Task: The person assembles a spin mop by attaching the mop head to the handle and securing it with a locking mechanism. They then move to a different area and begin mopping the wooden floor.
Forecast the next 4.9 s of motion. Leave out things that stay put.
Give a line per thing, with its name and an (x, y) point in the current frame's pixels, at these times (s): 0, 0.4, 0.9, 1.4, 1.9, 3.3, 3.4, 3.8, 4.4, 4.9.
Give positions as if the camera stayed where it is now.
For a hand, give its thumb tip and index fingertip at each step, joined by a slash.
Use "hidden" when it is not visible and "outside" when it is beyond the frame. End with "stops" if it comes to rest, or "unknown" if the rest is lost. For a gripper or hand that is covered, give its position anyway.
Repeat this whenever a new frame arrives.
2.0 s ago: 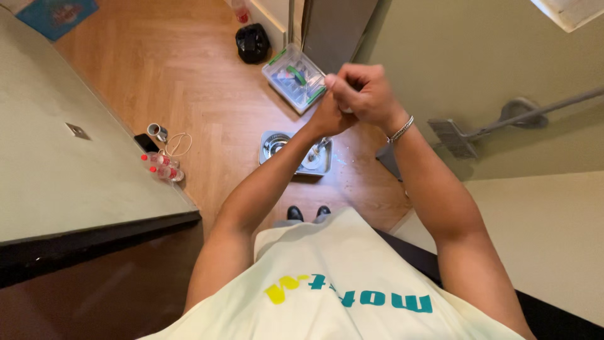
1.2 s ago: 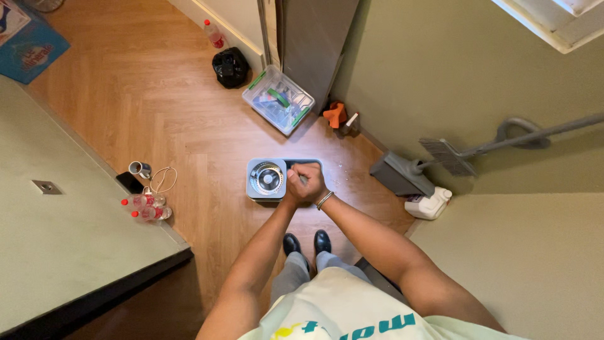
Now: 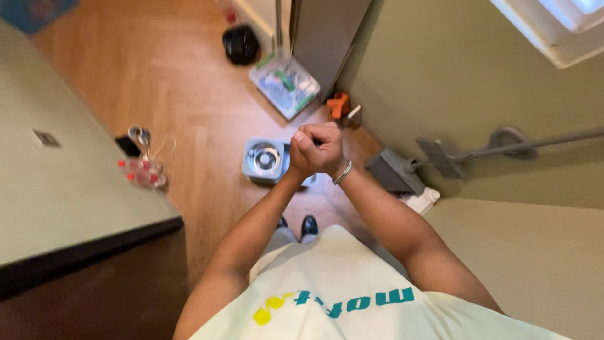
spin mop with metal handle and round white head: (310, 156) (297, 163) (303, 171) (315, 172) (305, 165) (305, 186) (301, 186) (311, 158) (301, 169) (299, 177)
left hand: (316, 140)/(317, 138) (315, 159)/(310, 162) (326, 161)/(321, 142) (340, 146)/(334, 141) (335, 155)/(325, 160) (342, 147)/(341, 149) (344, 148)/(341, 150) (337, 140)/(331, 139) (322, 156)/(322, 143) (336, 150)/(336, 129)
right hand: (299, 134)/(312, 149) (295, 158)/(302, 167) (289, 157)/(299, 160) (313, 133)/(325, 151) (319, 144)/(327, 159) (314, 119)/(328, 143) (313, 121)/(327, 144) (313, 118)/(324, 139) (295, 142)/(301, 154) (288, 140)/(308, 149)

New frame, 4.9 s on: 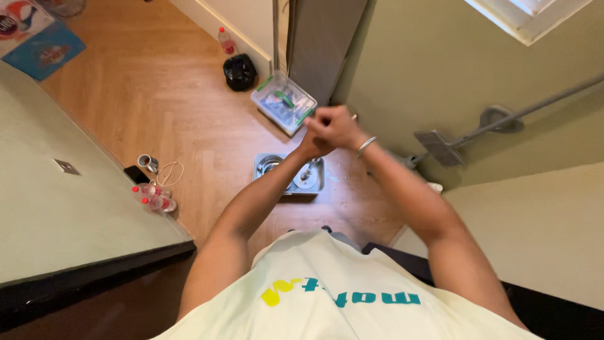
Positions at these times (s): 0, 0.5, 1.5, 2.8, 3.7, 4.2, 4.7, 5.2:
spin mop with metal handle and round white head: (314, 159) (325, 140) (315, 152) (321, 156) (316, 152) (312, 166) (330, 147) (315, 158)
left hand: (344, 134)/(342, 115) (344, 118)/(342, 113) (350, 129)/(345, 103) (347, 145)/(346, 130) (338, 145)/(338, 138) (333, 161)/(331, 145) (353, 135)/(350, 130) (335, 152)/(333, 149)
right hand: (305, 121)/(322, 129) (330, 94)/(337, 115) (322, 102)/(331, 106) (318, 133)/(328, 140) (320, 126)/(326, 135) (305, 148)/(312, 150) (335, 96)/(341, 118) (320, 135)/(324, 150)

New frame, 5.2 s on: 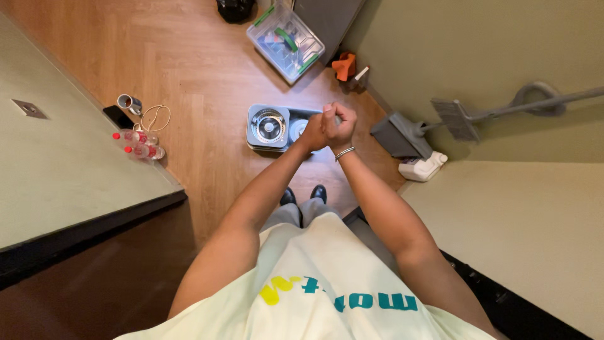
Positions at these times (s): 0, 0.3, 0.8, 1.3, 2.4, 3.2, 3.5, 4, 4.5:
spin mop with metal handle and round white head: (316, 128) (311, 138) (321, 132) (317, 123) (330, 117) (316, 121) (328, 108) (354, 96) (340, 85)
left hand: (340, 121)/(338, 117) (332, 143)/(331, 130) (361, 105)/(358, 99) (339, 113)/(335, 110) (358, 97)/(352, 95) (337, 121)/(338, 113) (339, 115)/(334, 105) (347, 112)/(336, 107) (351, 94)/(337, 104)
right hand: (325, 103)/(328, 121) (307, 129)/(315, 138) (337, 78)/(351, 104) (324, 91)/(329, 111) (342, 62)/(350, 90) (312, 104)/(322, 109) (326, 80)/(335, 91) outside unknown

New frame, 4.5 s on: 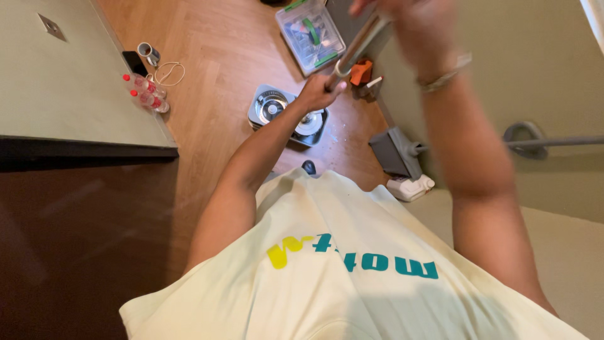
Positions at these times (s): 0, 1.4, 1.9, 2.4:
spin mop with metal handle and round white head: (340, 74) (350, 55) stops
left hand: (347, 84)/(333, 91) (342, 79)/(342, 71) stops

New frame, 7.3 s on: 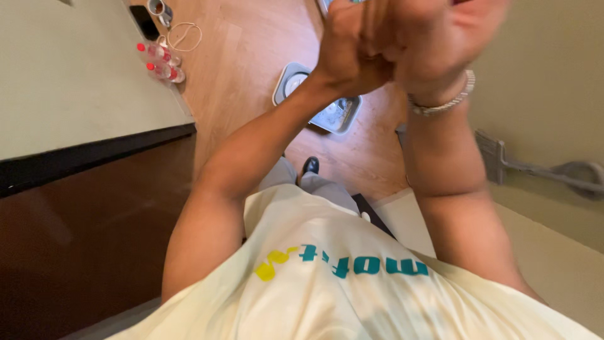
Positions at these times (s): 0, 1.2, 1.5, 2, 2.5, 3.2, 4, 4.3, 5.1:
spin mop with metal handle and round white head: (349, 71) (299, 103) (297, 104) (307, 97) (314, 97) (304, 101) (294, 102) (290, 102) (289, 100)
left hand: (389, 53)/(369, 61) (354, 64)/(350, 55) (358, 60)/(354, 52) (350, 57)/(350, 50) (351, 49)/(348, 43) (350, 61)/(350, 47) (345, 58)/(342, 48) (340, 60)/(338, 49) (337, 59)/(332, 49)
right hand: outside/(406, 31) (330, 27)/(331, 55) (335, 23)/(335, 50) (329, 23)/(333, 52) (321, 18)/(329, 49) (314, 23)/(321, 52) (312, 17)/(317, 51) (307, 19)/(311, 53) (303, 17)/(307, 50)

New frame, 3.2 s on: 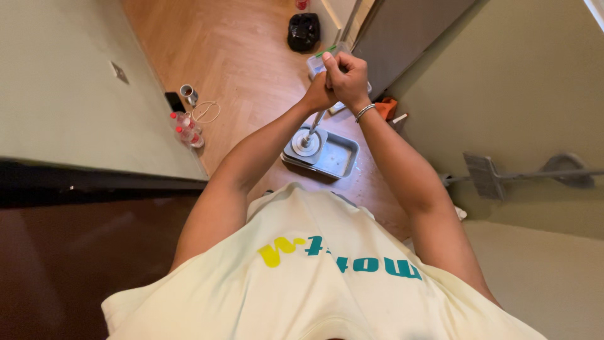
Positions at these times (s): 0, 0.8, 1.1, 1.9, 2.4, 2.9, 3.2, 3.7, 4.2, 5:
spin mop with metal handle and round white head: (319, 117) (311, 120) stops
left hand: (351, 87)/(349, 79) (346, 85)/(343, 80) (343, 87)/(340, 81) (341, 88)/(336, 83) (342, 88)/(338, 83) (339, 86)/(336, 85) (337, 87)/(335, 84) (344, 84)/(340, 65) (344, 85)/(344, 72) (343, 86)/(341, 80)
right hand: (325, 54)/(331, 75) (324, 49)/(328, 74) (320, 52)/(324, 76) (317, 52)/(320, 75) (320, 54)/(324, 77) (317, 52)/(321, 76) (315, 55)/(320, 77) (317, 59)/(325, 64) (315, 66)/(326, 73) (314, 51)/(325, 66)

